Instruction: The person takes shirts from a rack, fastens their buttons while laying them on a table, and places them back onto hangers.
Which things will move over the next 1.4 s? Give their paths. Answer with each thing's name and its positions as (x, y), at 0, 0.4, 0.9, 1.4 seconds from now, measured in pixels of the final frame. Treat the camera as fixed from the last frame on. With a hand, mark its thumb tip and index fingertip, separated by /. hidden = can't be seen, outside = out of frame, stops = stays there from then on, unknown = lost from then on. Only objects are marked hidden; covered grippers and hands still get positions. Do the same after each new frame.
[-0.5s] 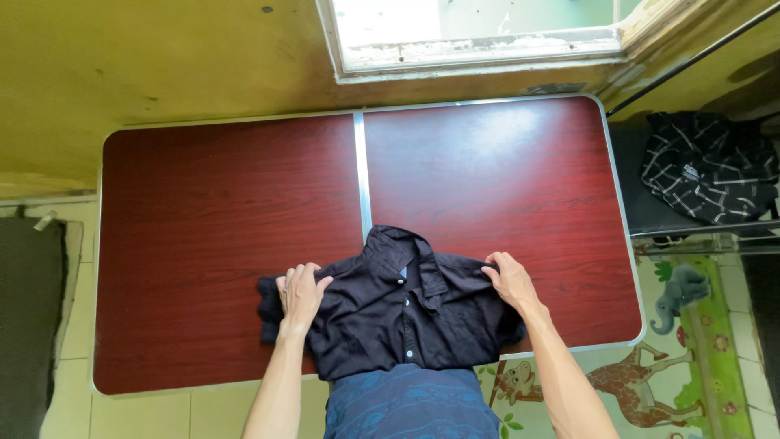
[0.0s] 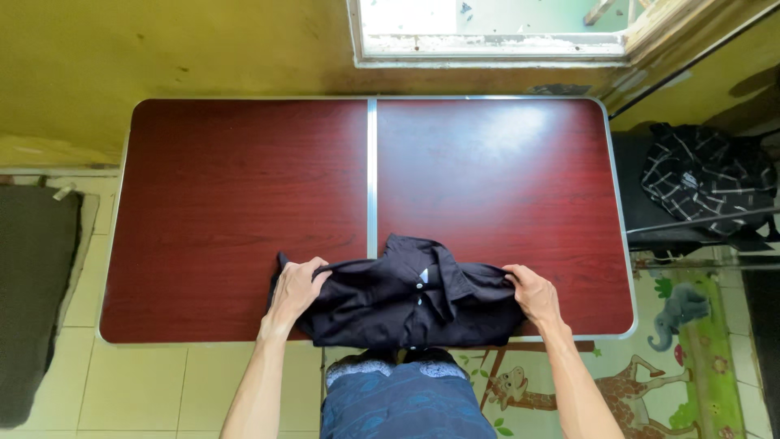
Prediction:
dark navy button-up shirt: (405, 302) (428, 335) (422, 296) (410, 269)
left hand: (328, 268)/(326, 263) (317, 327)/(316, 317) (312, 236)/(310, 228) (327, 203)/(321, 203)
right hand: (510, 273)/(508, 265) (543, 311)/(539, 301) (535, 233)/(535, 227) (501, 193)/(503, 193)

